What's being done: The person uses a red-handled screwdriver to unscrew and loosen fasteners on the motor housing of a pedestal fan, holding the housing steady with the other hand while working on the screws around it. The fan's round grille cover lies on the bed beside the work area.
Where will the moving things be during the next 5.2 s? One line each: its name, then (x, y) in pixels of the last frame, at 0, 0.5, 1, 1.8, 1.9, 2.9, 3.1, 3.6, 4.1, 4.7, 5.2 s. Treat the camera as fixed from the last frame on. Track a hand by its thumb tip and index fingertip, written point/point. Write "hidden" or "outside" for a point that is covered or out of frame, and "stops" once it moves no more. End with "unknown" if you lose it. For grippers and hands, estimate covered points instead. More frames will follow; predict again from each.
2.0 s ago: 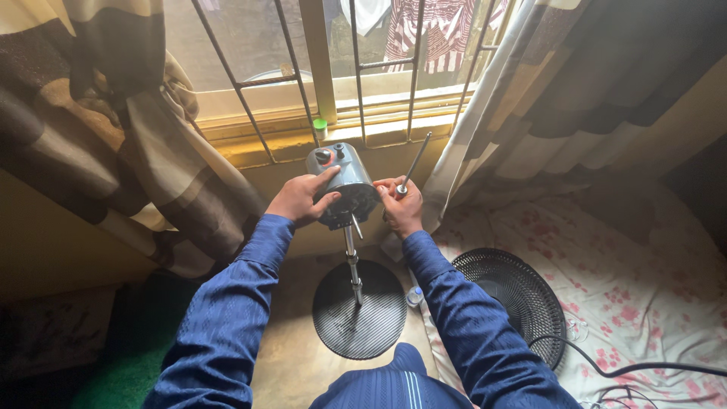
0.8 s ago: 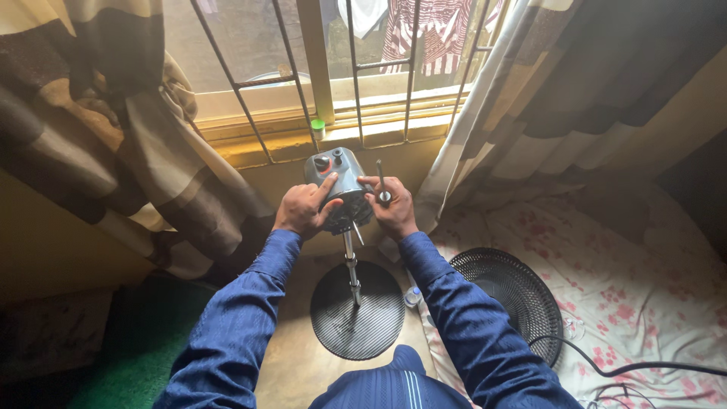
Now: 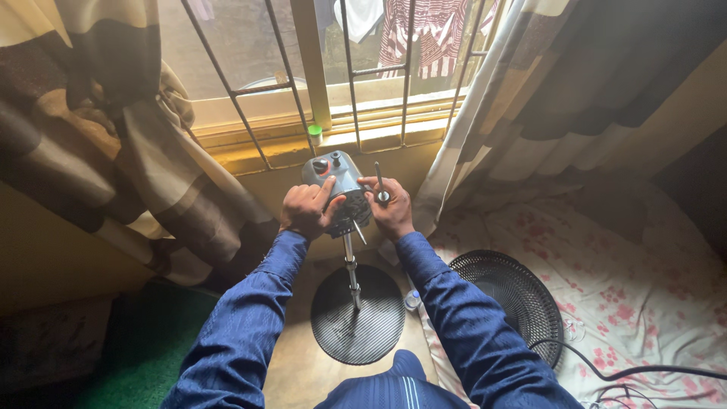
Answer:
red-handled screwdriver: (382, 190) (379, 188) (380, 185) (400, 221) (399, 251) (382, 253) stops
right hand: (367, 193)/(373, 196) (365, 190)/(366, 189) (367, 188)/(371, 191) (390, 240)/(394, 241) (395, 274)/(401, 268) (389, 280)/(389, 256) (389, 277)/(388, 253) (387, 278)/(387, 254) (387, 277)/(386, 253) (387, 276)/(386, 253) (383, 275)/(388, 259)

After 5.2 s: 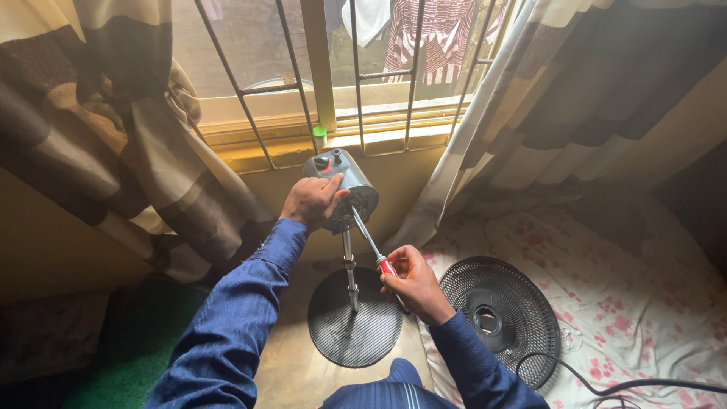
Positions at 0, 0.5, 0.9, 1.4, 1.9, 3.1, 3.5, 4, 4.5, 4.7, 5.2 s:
left hand: (346, 193)/(340, 178) (341, 197)/(338, 177) (336, 216)/(343, 168) (333, 208)/(342, 168) (336, 207)/(342, 170) (337, 203)/(339, 166) (340, 196)/(338, 166) stops
right hand: (383, 277)/(388, 261) (380, 275)/(386, 260) (379, 275)/(384, 260) (373, 280)/(380, 261) (387, 275)/(392, 265) (387, 284)/(407, 265) (398, 280)/(413, 263) (400, 282)/(413, 264) (407, 279)/(412, 259) (407, 283)/(420, 260) (409, 276)/(415, 258)

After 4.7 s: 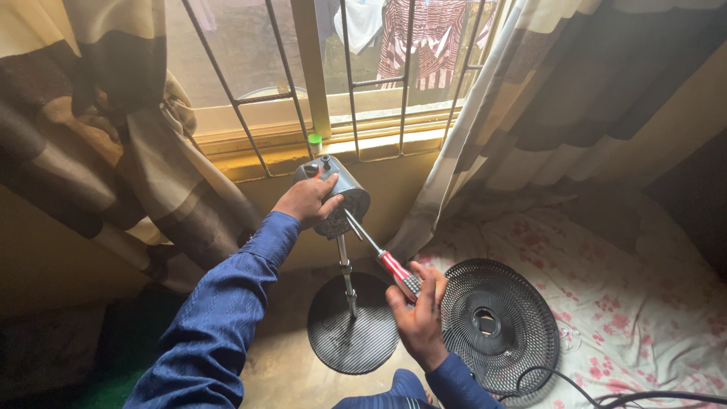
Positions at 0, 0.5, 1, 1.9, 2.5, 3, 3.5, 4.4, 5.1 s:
red-handled screwdriver: (381, 252) (381, 252) (383, 253) (382, 254) (378, 255) (378, 260) (378, 260) (395, 265) (389, 266)
left hand: (340, 198)/(335, 174) (339, 198)/(335, 174) (337, 194)/(339, 175) (338, 204)/(338, 176) (336, 198)/(335, 175) (336, 200)/(336, 176) (337, 198)/(336, 176) (332, 224)/(341, 172) (332, 221)/(336, 180)
right hand: (405, 287)/(417, 264) (407, 280)/(413, 262) (409, 277)/(413, 263) (405, 279)/(412, 268) (400, 281)/(395, 273) (404, 287)/(397, 279) (404, 288)/(397, 279) (424, 296)/(414, 284) (419, 296)/(408, 285)

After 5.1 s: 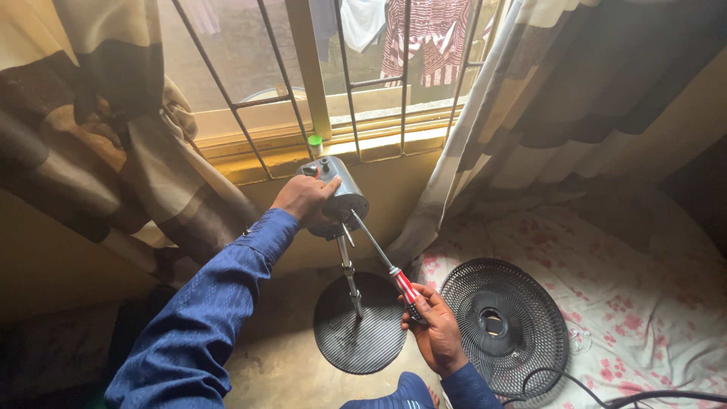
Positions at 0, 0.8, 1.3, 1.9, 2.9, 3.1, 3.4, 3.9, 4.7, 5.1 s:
red-handled screwdriver: (391, 267) (395, 264) (385, 272) (387, 271) (392, 262) (387, 258) (384, 258) (385, 256) (382, 255) (381, 249)
left hand: (334, 222)/(337, 181) (305, 226)/(356, 185) (296, 221)/(345, 187) (332, 213)/(317, 207) (324, 208)/(314, 205) (319, 208)/(310, 206) (317, 209)/(307, 208) (322, 208)/(313, 206) stops
right hand: (422, 297)/(411, 286) (424, 295)/(412, 282) (416, 299)/(406, 289) (417, 299)/(407, 289) (415, 293)/(413, 281) (409, 290)/(409, 276) (406, 289)/(406, 276) (406, 286)/(406, 274) (391, 297)/(407, 275) (396, 279)/(407, 266)

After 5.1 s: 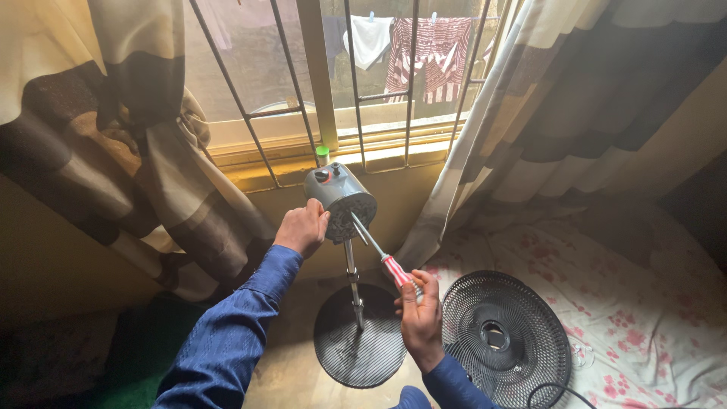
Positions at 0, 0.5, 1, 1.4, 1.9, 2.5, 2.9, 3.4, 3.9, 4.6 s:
red-handled screwdriver: (385, 257) (383, 254) (382, 250) stops
left hand: (327, 214)/(319, 212) (326, 212)/(317, 211) (325, 212)/(317, 210) (327, 212)/(318, 210) (325, 210)/(317, 208) (326, 210)/(318, 208) (326, 210)/(317, 208) (335, 214)/(330, 176) stops
right hand: (399, 286)/(410, 274) (399, 287)/(414, 265) (395, 285)/(402, 264) (395, 284)/(400, 261) (395, 281)/(412, 251) (392, 278)/(397, 251) (389, 280)/(393, 256) (394, 277)/(407, 250) (387, 290)/(390, 260) (394, 282)/(416, 258)

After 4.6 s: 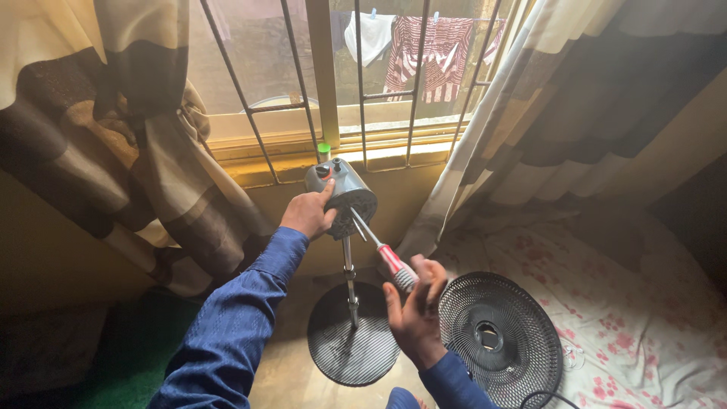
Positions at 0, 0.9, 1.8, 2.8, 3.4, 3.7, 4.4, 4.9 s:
left hand: (335, 212)/(332, 179) (337, 215)/(328, 179) outside (434, 384)/(423, 390) (341, 203)/(328, 179) (337, 206)/(331, 185) stops
right hand: (394, 283)/(418, 260) (396, 283)/(413, 261) (398, 283)/(413, 260) (389, 292)/(396, 270) (394, 277)/(403, 268) (388, 289)/(399, 269) (398, 283)/(404, 270) (392, 290)/(399, 273)

